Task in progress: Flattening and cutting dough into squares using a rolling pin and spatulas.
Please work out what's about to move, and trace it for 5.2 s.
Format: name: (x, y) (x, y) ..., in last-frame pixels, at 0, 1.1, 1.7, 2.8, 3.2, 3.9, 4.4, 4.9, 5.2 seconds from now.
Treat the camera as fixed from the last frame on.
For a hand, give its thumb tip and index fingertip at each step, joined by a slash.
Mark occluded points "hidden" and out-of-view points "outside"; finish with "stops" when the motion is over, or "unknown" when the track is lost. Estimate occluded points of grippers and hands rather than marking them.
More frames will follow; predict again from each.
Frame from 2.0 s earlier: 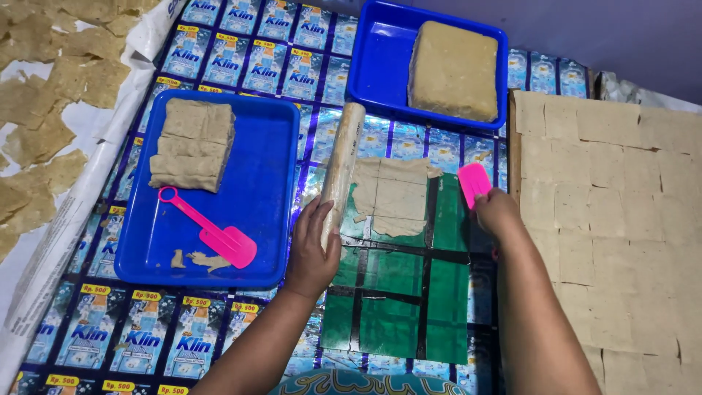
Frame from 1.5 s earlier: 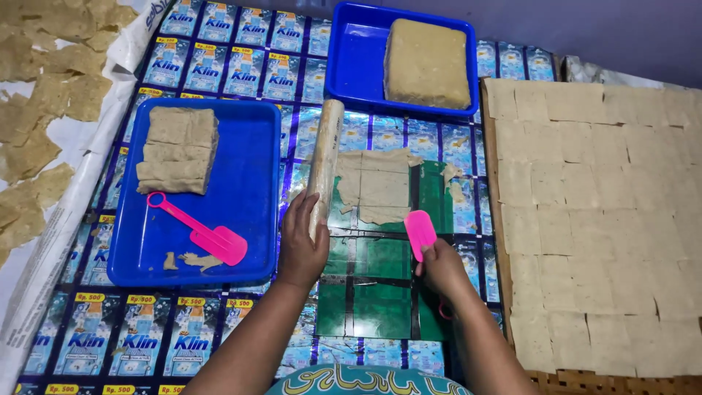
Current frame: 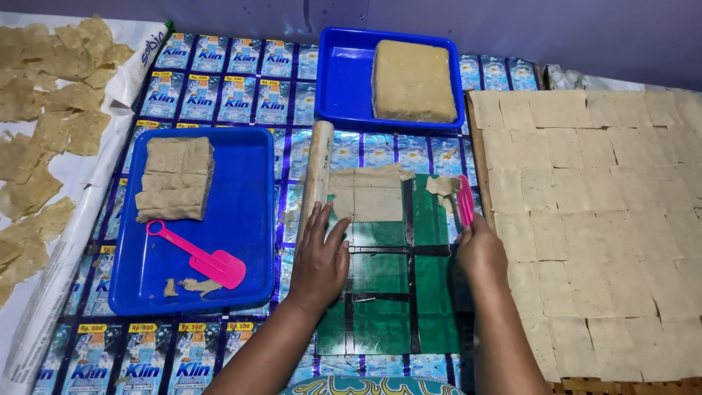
pink plastic spatula: (468, 222) (463, 220) (413, 228) (413, 237) (412, 244) stops
thin dough square: (377, 203) (377, 203) (377, 203) (354, 200) (419, 261) (617, 364) outside outside outside
left hand: (345, 241)/(350, 218) (343, 242)/(346, 219) (358, 216)/(362, 197) (347, 193)/(350, 185) (395, 246)/(408, 238) (457, 269)/(457, 245) stops
right hand: (469, 230)/(469, 218) (463, 226)/(468, 224) (406, 225)/(407, 232) (416, 264)/(421, 248) (463, 252)/(431, 244) (657, 364)/(642, 350) outside outside outside

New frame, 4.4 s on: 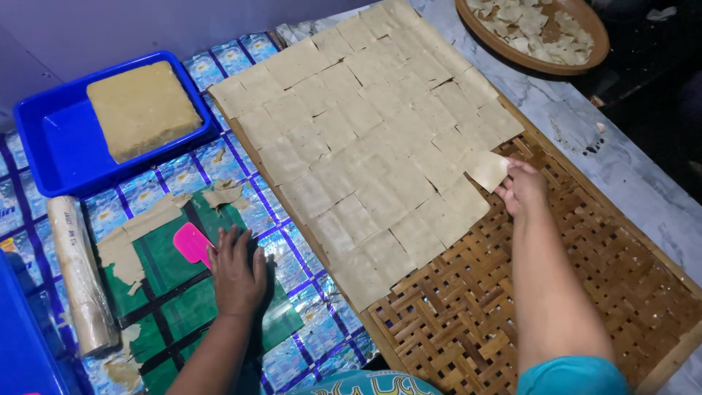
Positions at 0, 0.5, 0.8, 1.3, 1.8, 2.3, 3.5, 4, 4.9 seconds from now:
wooden rolling pin: (81, 274) (81, 274) (81, 274) (81, 274) (81, 274) (81, 274) (81, 274) (81, 274) (68, 253)
pink plastic spatula: (208, 257) (208, 257) (208, 257) (209, 264) (221, 270) (217, 252) (217, 252) (217, 252) (275, 240)
thin dough square: (487, 170) (491, 178) (490, 177) (480, 195) (480, 195) hidden hidden hidden hidden
ragged dough sheet: (134, 230) (134, 230) (134, 230) (134, 230) (134, 230) (134, 230) (104, 219) (147, 202) (88, 211)
left hand: (262, 250)/(251, 231) (262, 248)/(253, 230) (260, 248)/(252, 231) (256, 255)/(241, 236) (205, 262)/(194, 241) (170, 273)/(144, 252) (160, 281)/(105, 260) (161, 207)/(160, 202) (111, 276)/(57, 256)
right hand: (512, 166)/(511, 158) (517, 176)/(516, 168) (516, 178)/(512, 172) (402, 241)/(398, 232) (241, 276)/(240, 264) (235, 191)/(232, 181) (135, 264)/(137, 256) (202, 198)/(207, 193) (276, 258)/(265, 242)

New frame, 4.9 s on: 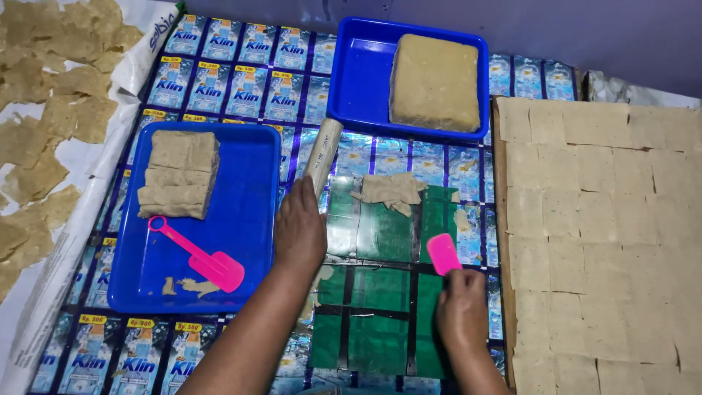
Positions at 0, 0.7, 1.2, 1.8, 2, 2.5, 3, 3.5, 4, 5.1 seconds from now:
wooden rolling pin: (313, 181) (386, 218) (395, 190) (393, 209) (393, 215) (396, 195) (387, 207) (388, 216) (381, 239) (388, 203)
pink plastic spatula: (452, 276) (486, 278) stops
left hand: (322, 217)/(305, 179) (365, 236)/(384, 204) (370, 159)/(362, 157) (365, 194)/(360, 175) (364, 209)/(358, 185) (367, 164)/(364, 134) (356, 191)/(349, 169) (352, 191)/(350, 161) (346, 234)/(340, 205) (352, 161)/(347, 132)
right hand: (448, 297)/(450, 277) (420, 199)/(432, 206) (432, 173)/(432, 150) (422, 207)/(436, 184) (421, 223)/(437, 196) (430, 171)/(436, 148) (421, 206)/(431, 188) (423, 193)/(428, 169) (416, 238)/(432, 208) (418, 166)/(431, 138)

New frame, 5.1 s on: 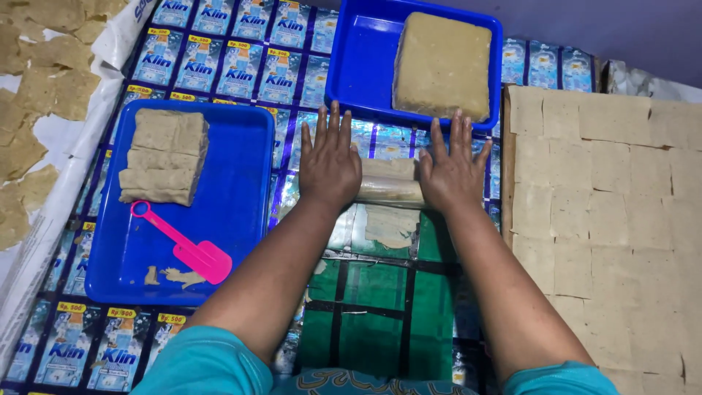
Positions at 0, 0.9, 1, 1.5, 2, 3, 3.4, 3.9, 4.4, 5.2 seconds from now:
wooden rolling pin: (388, 191) (382, 234) (382, 234) (381, 224) (381, 224) (373, 237) (371, 241) (385, 187) (377, 203) (377, 199)
ragged dough sheet: (391, 213) (391, 213) (391, 213) (391, 213) (399, 192) (383, 195) (375, 198) (384, 212) stops
left hand: (351, 146)/(347, 114) (349, 243)/(343, 209) (351, 241)/(344, 211) (376, 170)/(388, 153) (396, 175)/(396, 166) (374, 262)/(367, 217) (353, 259)/(358, 225) (369, 156)/(356, 134) (348, 192)/(340, 169) (350, 172)/(339, 144)
right hand: (422, 153)/(436, 123) (406, 254)/(430, 219) (408, 253)/(428, 219) (415, 169)/(413, 148) (404, 176)/(406, 168) (406, 179)/(409, 168) (390, 193)/(391, 193) (418, 161)/(424, 135) (409, 194)/(419, 168) (407, 174)/(420, 148)

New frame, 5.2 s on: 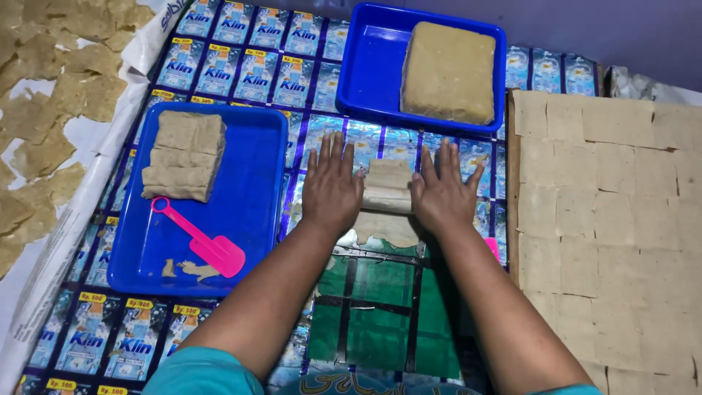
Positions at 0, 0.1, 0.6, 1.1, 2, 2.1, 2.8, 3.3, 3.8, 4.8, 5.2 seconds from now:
wooden rolling pin: (385, 200) (387, 193) (391, 191) (383, 228) (394, 181) (394, 185) (388, 240) (351, 197) (326, 196) stops
pink plastic spatula: (493, 253) (493, 253) (493, 253) (493, 253) (493, 253) (493, 253) (493, 253) (505, 314) (509, 312) (425, 296) (428, 250)
left hand: (361, 171)/(350, 145) (361, 154)/(352, 127) (362, 155)/(357, 122) (352, 242)/(340, 210) (367, 133)/(355, 100) (368, 145)/(358, 114) (365, 251)/(353, 207) (340, 254)/(315, 220) (338, 261)/(332, 227) (338, 256)/(337, 228) (338, 255)/(336, 227)
right hand: (415, 175)/(428, 150) (418, 160)/(429, 133) (420, 157)/(440, 130) (410, 244)/(434, 209) (424, 140)/(440, 111) (422, 150)/(437, 121) (403, 280)/(417, 246) (496, 300)/(505, 278) (504, 287)/(508, 281) (426, 264)/(436, 263) (430, 229)/(440, 228)

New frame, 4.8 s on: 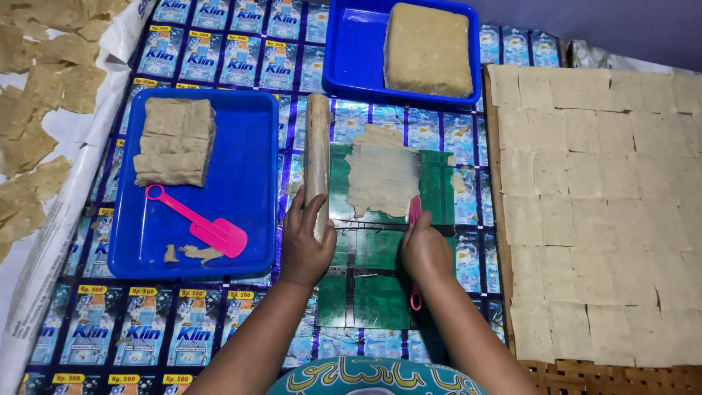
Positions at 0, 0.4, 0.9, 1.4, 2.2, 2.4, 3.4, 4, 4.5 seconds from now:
pink plastic spatula: (415, 241) (417, 207) (411, 184) (368, 239) (366, 197) (365, 177) (407, 208) (465, 155) (419, 147)
right hand: (413, 227)/(422, 226) (414, 194)/(423, 195) (409, 170)/(419, 172) (363, 227)/(374, 225) (363, 187)/(373, 183) (361, 170)/(373, 163) (406, 218)/(401, 206) (462, 162)/(461, 166) (410, 151)/(414, 155)

